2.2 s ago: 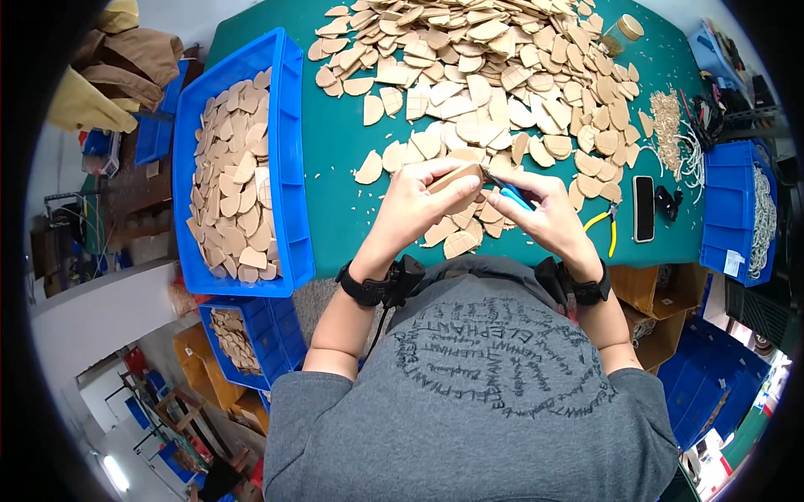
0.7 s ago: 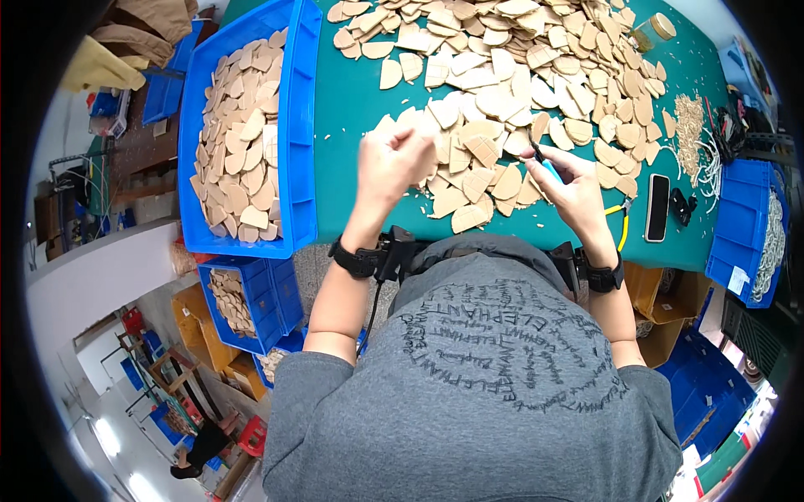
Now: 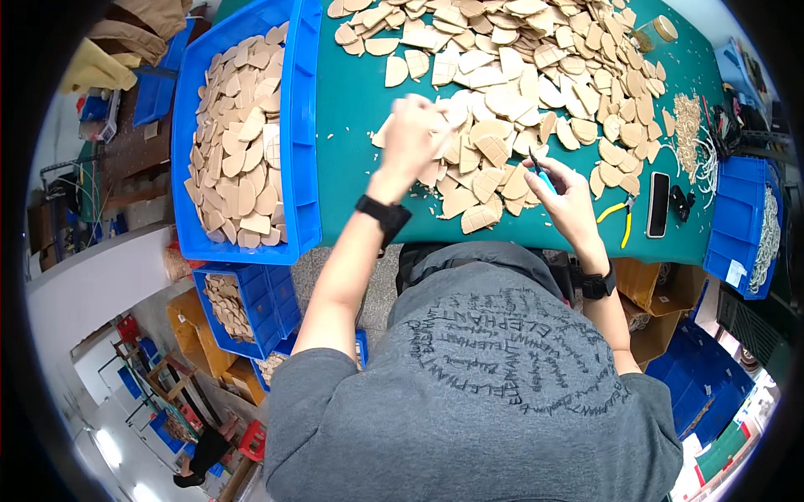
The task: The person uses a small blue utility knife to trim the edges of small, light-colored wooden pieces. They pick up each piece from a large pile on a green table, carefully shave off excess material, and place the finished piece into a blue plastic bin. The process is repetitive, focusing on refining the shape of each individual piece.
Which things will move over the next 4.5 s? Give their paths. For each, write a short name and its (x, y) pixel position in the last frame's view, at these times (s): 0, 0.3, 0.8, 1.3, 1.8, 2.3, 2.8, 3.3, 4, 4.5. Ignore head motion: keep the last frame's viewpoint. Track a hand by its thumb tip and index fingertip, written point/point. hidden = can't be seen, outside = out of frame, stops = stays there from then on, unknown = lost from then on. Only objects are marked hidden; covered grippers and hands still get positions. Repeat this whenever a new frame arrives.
blue-handled cutters: (541, 173) (544, 184) (491, 165) (479, 177) (497, 172) (502, 175) (512, 178) (531, 181) (536, 197) (544, 190)
half-round wooden piece: hidden (492, 144) (440, 165) (421, 161) (438, 165) (447, 169) (456, 176) (240, 165) hidden hidden
left hand: (441, 128)/(434, 112) (487, 155)/(489, 142) (456, 184)/(457, 147) (447, 172)/(440, 141) (464, 174)/(458, 142) (473, 178)/(465, 147) (480, 186)/(471, 152) (262, 135)/(268, 145) (488, 133)/(474, 123) (462, 214)/(465, 189)
right hand: (528, 177)/(528, 166) (528, 183)/(528, 173) (462, 171)/(471, 159) (460, 182)/(460, 163) (480, 183)/(477, 167) (487, 184)/(483, 170) (501, 187)/(496, 177) (515, 187)/(514, 180) (522, 198)/(526, 187) (531, 194)/(532, 182)

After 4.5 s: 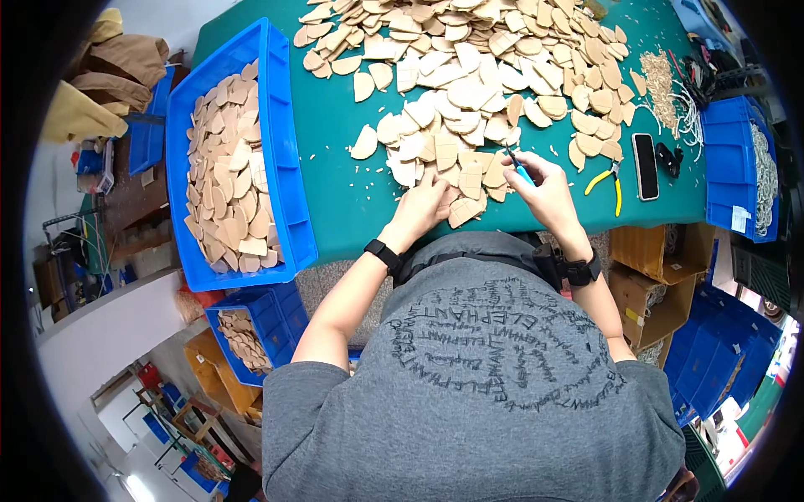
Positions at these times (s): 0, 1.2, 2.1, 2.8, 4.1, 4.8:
blue-handled cutters: (519, 168) (480, 172) (481, 161) (483, 163) (505, 161) (487, 173)
half-round wooden piece: (447, 198) (390, 181) (428, 168) (430, 171) (244, 120) hidden
left hand: (449, 211)/(446, 185) (386, 180)/(381, 166) (442, 163)/(433, 142) (443, 165)/(436, 147) (255, 105)/(251, 104) (427, 154)/(421, 138)
right hand: (506, 174)/(506, 163) (467, 179)/(465, 167) (467, 174)/(464, 162) (473, 174)/(470, 167) (490, 170)/(489, 163) (474, 186)/(472, 169)

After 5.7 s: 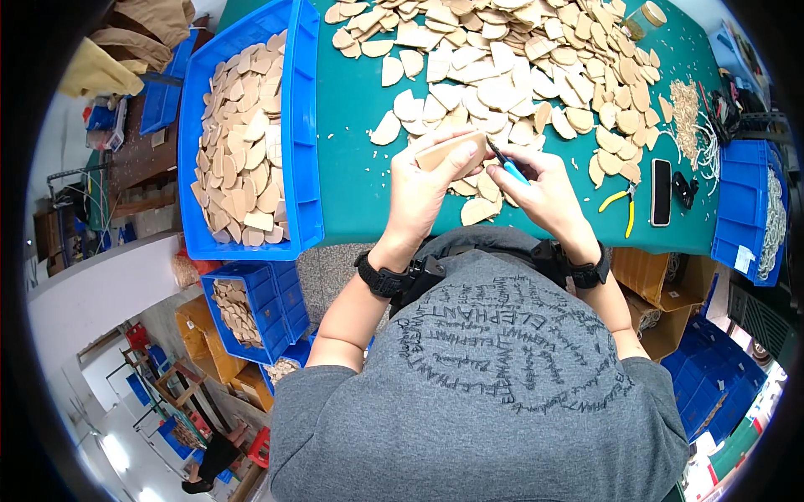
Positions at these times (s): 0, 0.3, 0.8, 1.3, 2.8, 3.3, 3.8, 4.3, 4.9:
blue-handled cutters: (507, 163) (507, 164) (523, 156) (532, 162) (524, 157) (522, 156) (515, 162) (529, 165) (535, 170)
half-round wooden piece: (451, 153) (451, 153) (444, 169) (218, 123) hidden hidden hidden hidden hidden
half-round wooden piece: hidden hidden hidden hidden (473, 143) (471, 145) (453, 155) (215, 104) hidden
left hand: (472, 147)/(471, 130) (474, 147)/(473, 130) (454, 145)/(453, 132) (231, 99)/(226, 106) (472, 156)/(459, 127) (470, 159)/(458, 131) (469, 159)/(464, 140) (233, 85)/(227, 87) (456, 156)/(450, 147)
right hand: (490, 172)/(487, 154) (490, 172)/(488, 158) (503, 161)/(504, 152) (516, 169)/(514, 163) (508, 163)/(506, 153) (505, 161)/(505, 152) (501, 167)/(500, 159) (514, 171)/(514, 168) (519, 173)/(518, 167)

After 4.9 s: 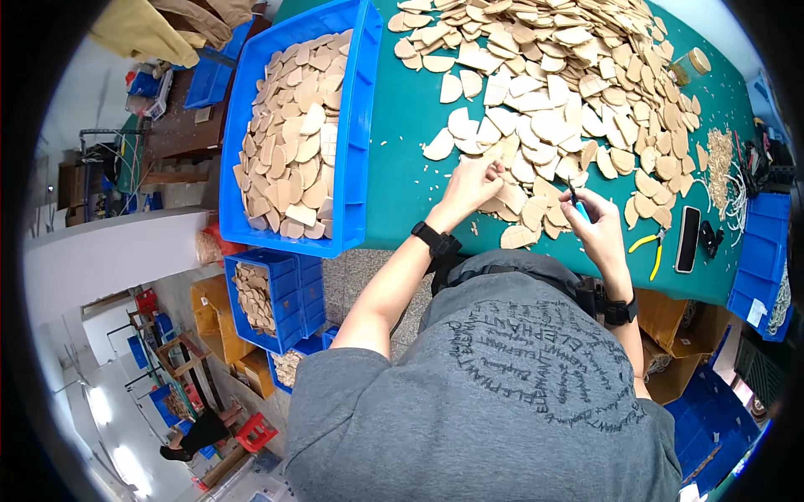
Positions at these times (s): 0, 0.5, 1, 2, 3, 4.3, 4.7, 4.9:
blue-handled cutters: (578, 206) (561, 198) (562, 199) (565, 199) (542, 216) (586, 197) (587, 204) (557, 202)
half-round wooden piece: (498, 157) (518, 184) (522, 191) (399, 151) (496, 211) (368, 149) (393, 151) (466, 193)
left hand: (504, 181)/(499, 172) (509, 186)/(516, 159) (510, 193)/(522, 171) (395, 115)/(396, 143) (488, 190)/(497, 189) (355, 120)/(371, 140) (373, 103)/(395, 140) (462, 166)/(463, 191)
right hand: (564, 206)/(563, 200) (545, 202)/(544, 189) (551, 205)/(549, 196) (555, 205)/(552, 199) (529, 230)/(526, 191) (570, 195)/(575, 173) (568, 204)/(575, 183) (535, 209)/(539, 174)

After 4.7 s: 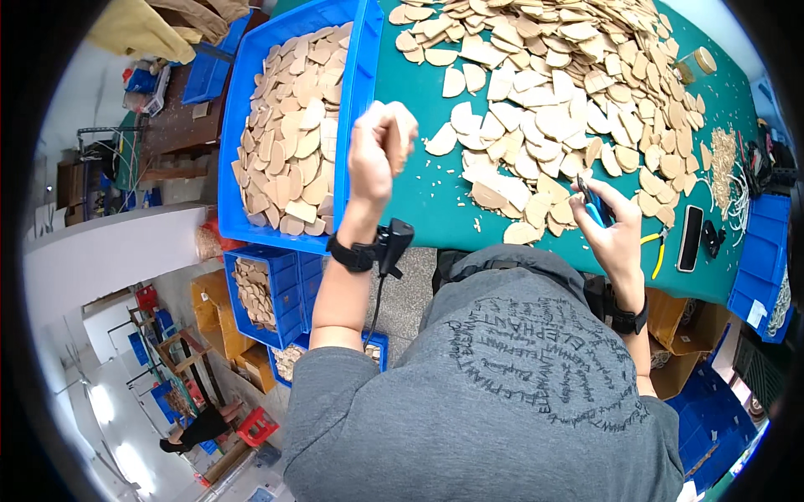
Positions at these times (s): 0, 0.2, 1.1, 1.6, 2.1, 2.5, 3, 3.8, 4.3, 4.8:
blue-handled cutters: (593, 203) (563, 202) (545, 206) (557, 206) (547, 209) (580, 178) (590, 190) (544, 215) (541, 211) (603, 195)
half-round wooden piece: (396, 148) (471, 192) (491, 219) (492, 220) (492, 225) (480, 223) (462, 210) (504, 210) (503, 212) (282, 93)
left hand: (374, 99)/(398, 137) (468, 165)/(468, 190) (501, 201)/(474, 225) (502, 206)/(481, 220) (495, 204)/(487, 222) (498, 188)/(480, 220) (463, 171)/(456, 206) (503, 190)/(498, 207) (501, 189)/(502, 203) (276, 64)/(280, 66)
right hand: (573, 203)/(580, 182) (541, 209)/(546, 173) (543, 214)/(536, 172) (545, 212)/(541, 167) (549, 212)/(539, 175) (561, 173)/(567, 146) (571, 190)/(579, 164) (521, 230)/(528, 178) (522, 221)/(528, 176) (575, 195)/(591, 169)

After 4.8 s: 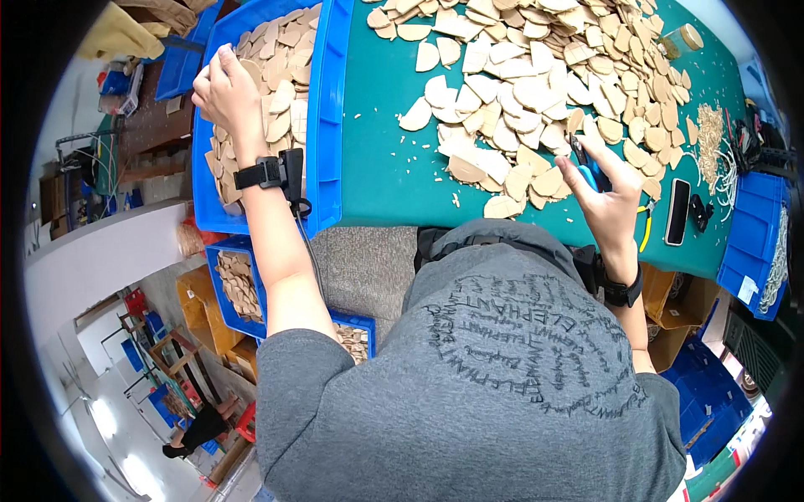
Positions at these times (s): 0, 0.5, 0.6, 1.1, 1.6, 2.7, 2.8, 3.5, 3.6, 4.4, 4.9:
blue-handled cutters: (587, 164) (547, 172) (544, 171) (541, 159) (538, 159) (551, 149) (551, 150) (547, 155) stops
half-round wooden piece: (465, 169) (490, 159) (502, 158) (520, 153) (522, 157) (497, 146) (491, 143) hidden hidden hidden hidden
left hand: (241, 47)/(246, 49) (489, 167)/(485, 154) (500, 159)/(499, 145) (509, 156)/(511, 134) (511, 157)/(511, 133) (503, 146)/(499, 132) (502, 144)/(497, 132) (268, 51)/(247, 60) (346, 58)/(319, 46) (503, 144)/(500, 121) (516, 144)/(513, 126)
right hand: (557, 164)/(573, 138) (535, 174)/(536, 167) (530, 175)/(527, 168) (536, 170)/(527, 160) (533, 171)/(528, 157) (539, 164)/(535, 159) (541, 163)/(537, 160) unknown

